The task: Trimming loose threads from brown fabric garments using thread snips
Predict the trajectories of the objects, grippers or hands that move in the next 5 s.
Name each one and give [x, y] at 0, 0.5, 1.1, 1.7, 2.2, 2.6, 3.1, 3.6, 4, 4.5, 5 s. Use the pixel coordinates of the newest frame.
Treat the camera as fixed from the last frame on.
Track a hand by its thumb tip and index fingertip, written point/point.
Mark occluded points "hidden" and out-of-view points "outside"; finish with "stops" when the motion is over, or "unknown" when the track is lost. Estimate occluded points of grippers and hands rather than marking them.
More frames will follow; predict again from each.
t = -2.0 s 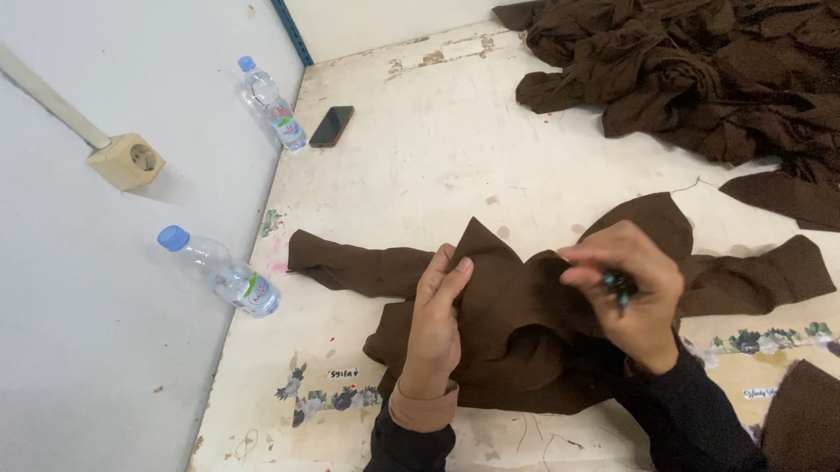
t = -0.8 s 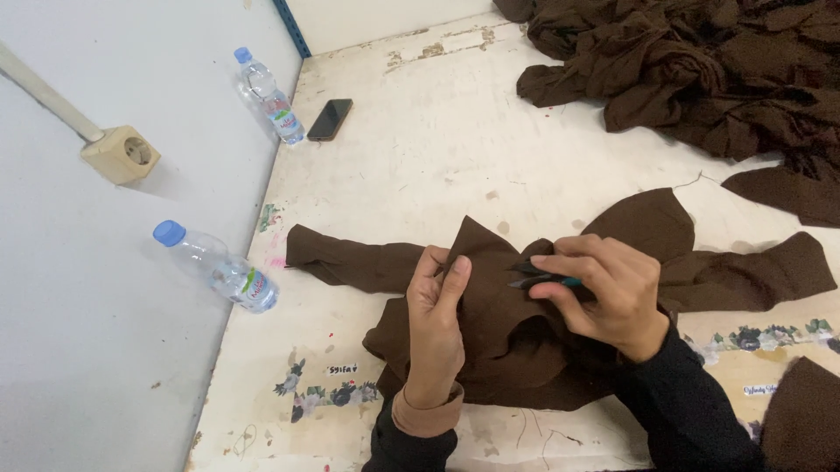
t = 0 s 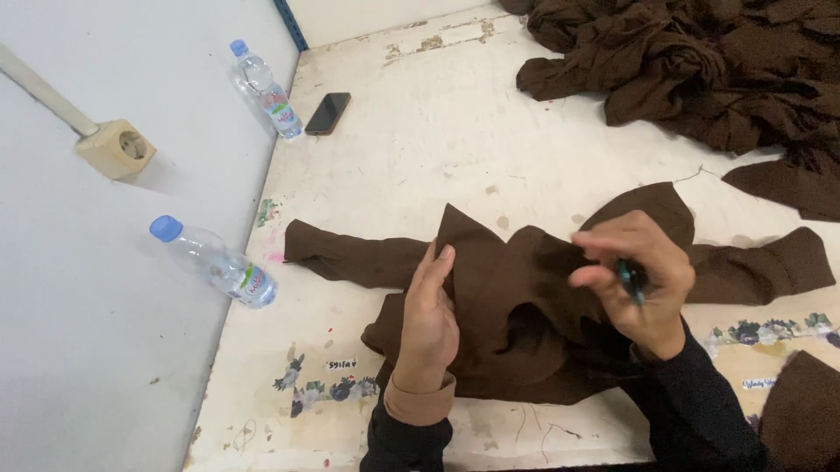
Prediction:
teal and black thread snips: [630, 279] [630, 292] [622, 267] [575, 262] [580, 309] [600, 262] [756, 201] [809, 196] [745, 209] [661, 225] [552, 282]
brown collared garment with white label: [525, 304] [524, 314] [524, 312] [522, 313] [523, 317] [531, 315] [567, 290] [579, 282] [584, 278] [522, 305] [499, 312]
left hand: [446, 256]/[438, 242] [453, 259]/[472, 246] [445, 253]/[459, 254] [444, 251]/[456, 257] [455, 257]/[470, 254] [485, 269]/[475, 250] [462, 268]/[432, 299] [465, 309]/[466, 304] [419, 308]/[446, 281] [422, 260]/[404, 229] [377, 249]/[328, 241]
right hand: [569, 275]/[575, 244] [572, 292]/[571, 276] [578, 287]/[597, 244] [554, 266]/[563, 253] [550, 292]/[554, 277] [559, 261]/[560, 254] [714, 173]/[720, 203] [785, 149]/[776, 141] [800, 139]/[756, 124] [601, 224]/[599, 235] [508, 277]/[505, 273]

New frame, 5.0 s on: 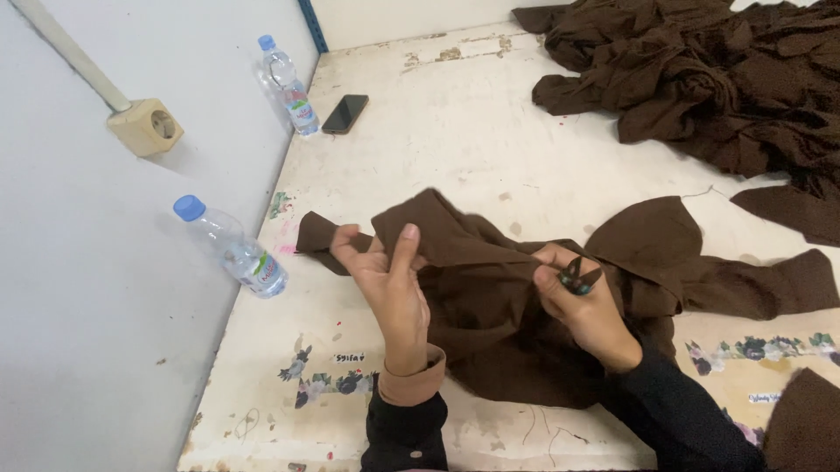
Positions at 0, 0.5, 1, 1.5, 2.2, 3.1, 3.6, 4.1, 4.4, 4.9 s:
teal and black thread snips: [576, 279] [583, 416] outside outside [640, 324] [650, 323] [663, 340] [631, 353] [651, 342] [636, 381]
brown collared garment with white label: [525, 304] [521, 330] [525, 235] [588, 240] [543, 268] [523, 264] [513, 270] [515, 268] [525, 279] [530, 296]
left hand: [411, 234]/[363, 225] [277, 262]/[242, 247] [291, 147]/[258, 90] [340, 280]/[332, 260] [432, 380]/[421, 339] [411, 366]/[411, 365] [373, 378]/[367, 367] [370, 374]/[384, 374] [377, 347]/[384, 359] [495, 344]/[494, 322]
right hand: [534, 272]/[530, 269] [534, 450]/[567, 425] outside/[835, 128] outside [647, 321]/[624, 291] [659, 328]/[631, 299] [637, 334]/[625, 321] [601, 349]/[605, 361] [619, 334]/[641, 358] [597, 383]/[597, 395]

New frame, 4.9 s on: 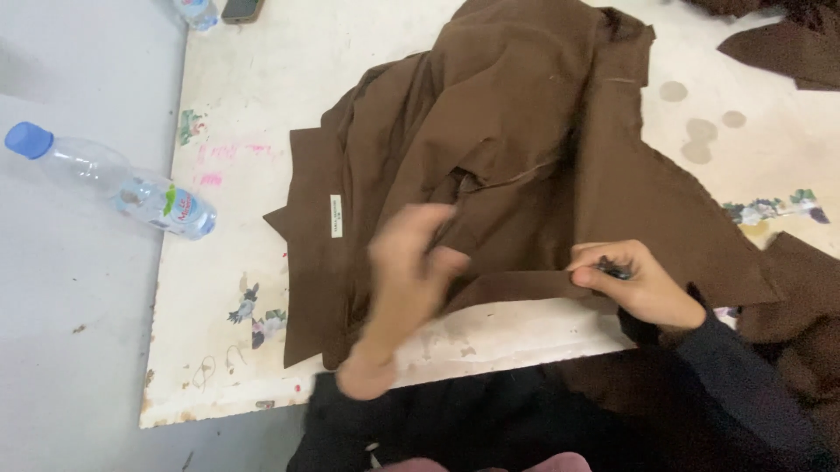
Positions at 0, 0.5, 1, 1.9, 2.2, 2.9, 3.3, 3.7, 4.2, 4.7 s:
teal and black thread snips: [613, 269] [674, 247] [780, 241] [752, 240] [798, 220] [774, 94] [692, 143] [677, 152] [756, 172] [761, 126]
brown collared garment with white label: [492, 190] [495, 171] [494, 181] [488, 196] [493, 180] [464, 165] [469, 165] [464, 165] [466, 161] [477, 161]
left hand: [452, 252]/[450, 226] [509, 234]/[506, 226] [460, 231]/[465, 257] [635, 251]/[637, 197] [726, 193]/[725, 185] [628, 117]/[605, 137] [616, 159]/[618, 165] [599, 162]/[604, 174] [632, 167]/[627, 183] [634, 154]/[599, 207]
right hand: [570, 276]/[570, 289] [631, 247]/[632, 256] [766, 227]/[753, 223] [702, 221]/[701, 216] [730, 202]/[728, 197] [737, 111]/[731, 64] [689, 150]/[700, 116] [668, 161]/[683, 128] [661, 195]/[701, 112] [699, 106]/[677, 147]

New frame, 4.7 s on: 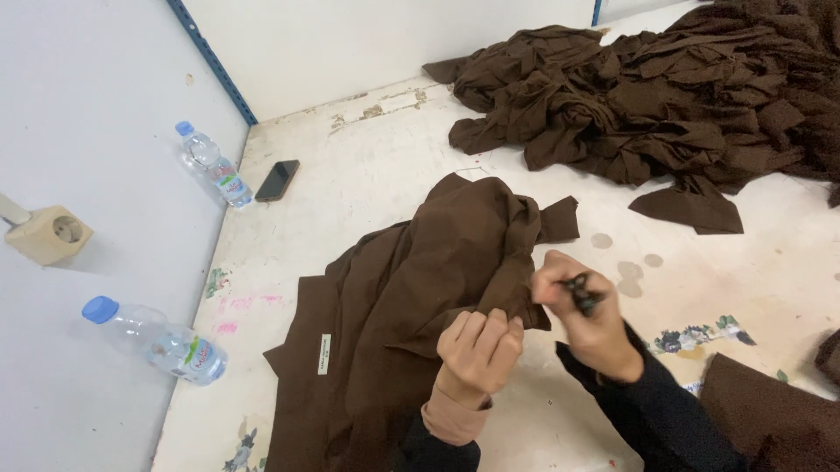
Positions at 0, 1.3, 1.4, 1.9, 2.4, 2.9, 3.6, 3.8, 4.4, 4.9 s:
teal and black thread snips: [581, 295] [578, 256] [575, 273] [568, 293] [530, 282] [556, 283] [587, 372] [593, 389] [580, 395] [429, 426]
brown collared garment with white label: [417, 321] [408, 310] [410, 309] [412, 309] [409, 308] [406, 313] [477, 338] [465, 343] [432, 374] [429, 364]
left hand: [513, 314]/[504, 348] [479, 275]/[497, 300] [485, 277]/[503, 298] [501, 282]/[516, 297] [494, 285]/[503, 291] [501, 291]/[511, 290] outside/[501, 470] [446, 467]/[433, 430] outside outside
right hand: [544, 284]/[541, 308] [531, 248]/[525, 217] [526, 263]/[517, 237] [515, 268]/[516, 251] [516, 284]/[516, 260] [514, 288]/[517, 267] unknown

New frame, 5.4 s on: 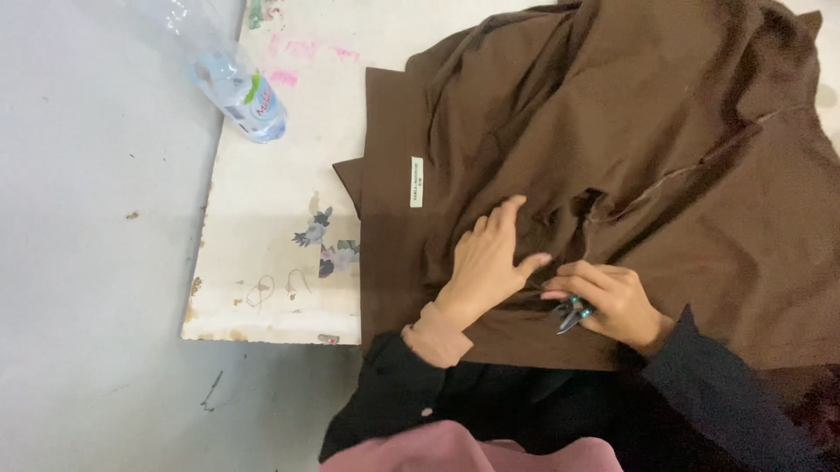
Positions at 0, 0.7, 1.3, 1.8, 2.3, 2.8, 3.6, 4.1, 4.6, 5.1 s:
teal and black thread snips: [574, 312] [575, 359] [640, 347] [605, 266] [593, 260] [588, 328] [830, 159] outside outside [695, 225]
brown collared garment with white label: [597, 197] [614, 198] [629, 197] [618, 197] [622, 196] [621, 196] [600, 206] [638, 209] [626, 231] [616, 237]
left hand: [533, 248]/[524, 205] [566, 253]/[557, 242] [550, 254]/[563, 259] [543, 251]/[544, 258] [558, 254]/[551, 262] [436, 265]/[446, 259] [511, 316]/[504, 308] [407, 298]/[414, 281] [461, 250]/[391, 208] [438, 287]/[418, 291]
right hand: [551, 296]/[547, 287] [574, 337]/[561, 335] [633, 332]/[599, 313] [603, 273]/[604, 265] [601, 265]/[598, 265] [595, 322]/[569, 319] [790, 146]/[805, 126] outside outside [704, 226]/[692, 197]

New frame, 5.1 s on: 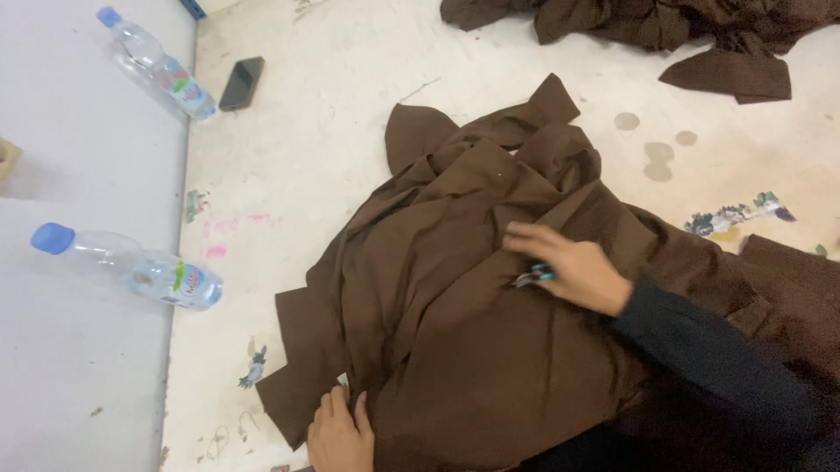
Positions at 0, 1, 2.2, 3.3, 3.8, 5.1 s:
teal and black thread snips: [535, 274] hidden [577, 281] [465, 285] [486, 274] [556, 223]
brown collared garment with white label: [486, 302] [510, 87] [505, 217] [520, 240] [521, 249] [517, 260]
left hand: [362, 393]/[347, 402] [185, 136]/[149, 156] [434, 318]/[406, 283] [420, 260]/[391, 242] [396, 260]/[390, 257] [366, 260]/[365, 254]

